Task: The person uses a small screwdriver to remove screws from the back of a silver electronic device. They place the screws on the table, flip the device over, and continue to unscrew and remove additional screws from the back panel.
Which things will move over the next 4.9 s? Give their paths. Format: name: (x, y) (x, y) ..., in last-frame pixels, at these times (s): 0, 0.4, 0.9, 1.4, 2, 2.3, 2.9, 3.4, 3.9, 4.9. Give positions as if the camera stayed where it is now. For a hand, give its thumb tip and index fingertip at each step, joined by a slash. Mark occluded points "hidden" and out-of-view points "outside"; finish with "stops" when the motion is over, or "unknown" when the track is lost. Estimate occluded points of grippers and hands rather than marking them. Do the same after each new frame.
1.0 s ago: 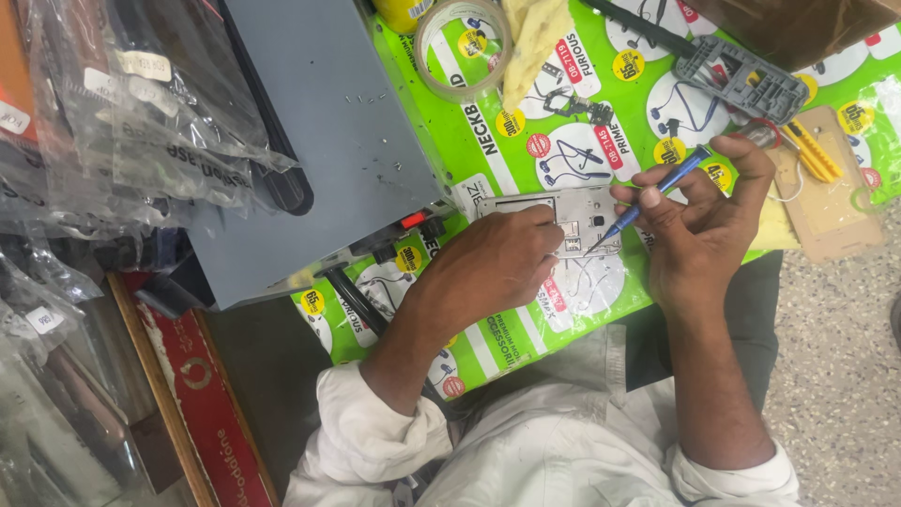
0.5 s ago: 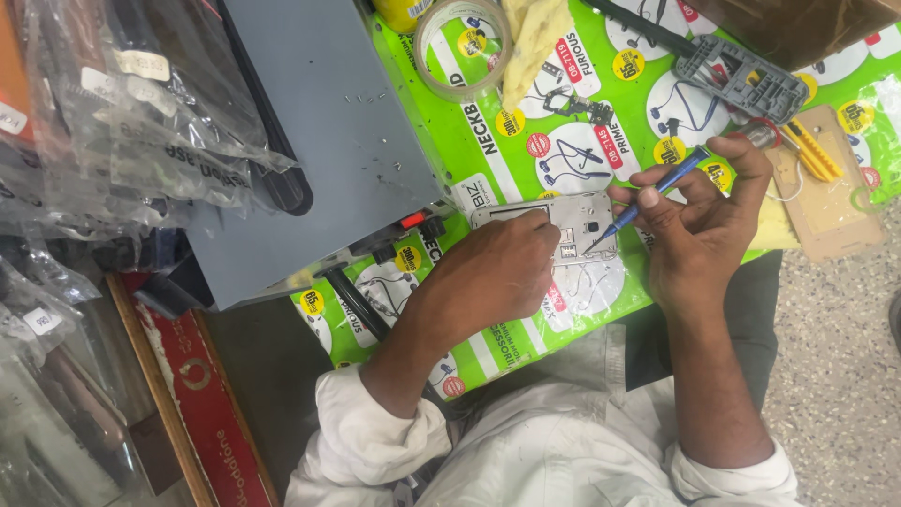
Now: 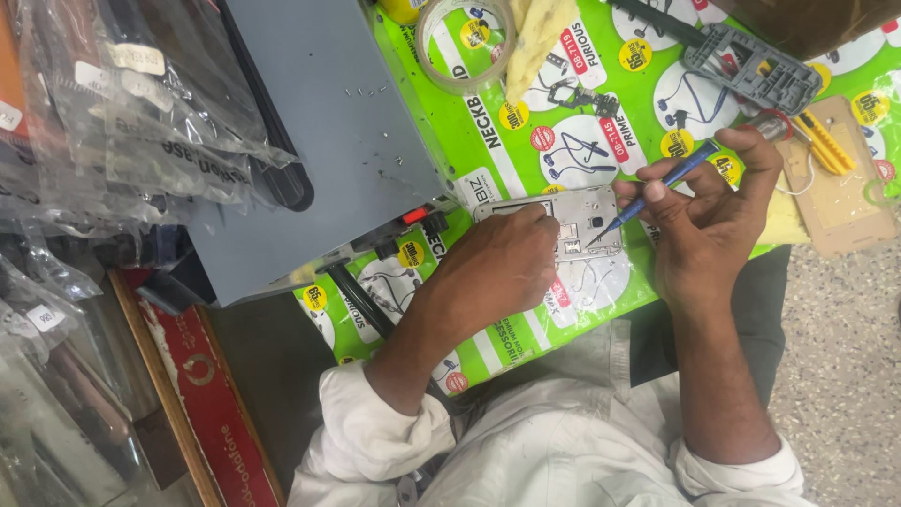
small blue screwdriver: (653, 193) (661, 194) (678, 231) (679, 227) (647, 260) (653, 253) (667, 238) (665, 244) (664, 244) (698, 211)
left hand: (545, 264)/(539, 256) (544, 268)/(536, 258) (544, 262)/(536, 253) (543, 264)/(536, 253) (543, 263)/(536, 252) (536, 259)/(533, 249) (540, 268)/(533, 248) (547, 276)/(536, 246) (545, 275)/(536, 247) (562, 275)/(541, 242)
right hand: (649, 183)/(718, 146) (661, 185)/(737, 150) (675, 220)/(743, 220) (669, 224)/(737, 216) (616, 267)/(672, 270) (650, 258)/(669, 246) (642, 246)/(710, 225) (651, 248)/(696, 227) (643, 251)/(705, 234) (680, 216)/(755, 202)

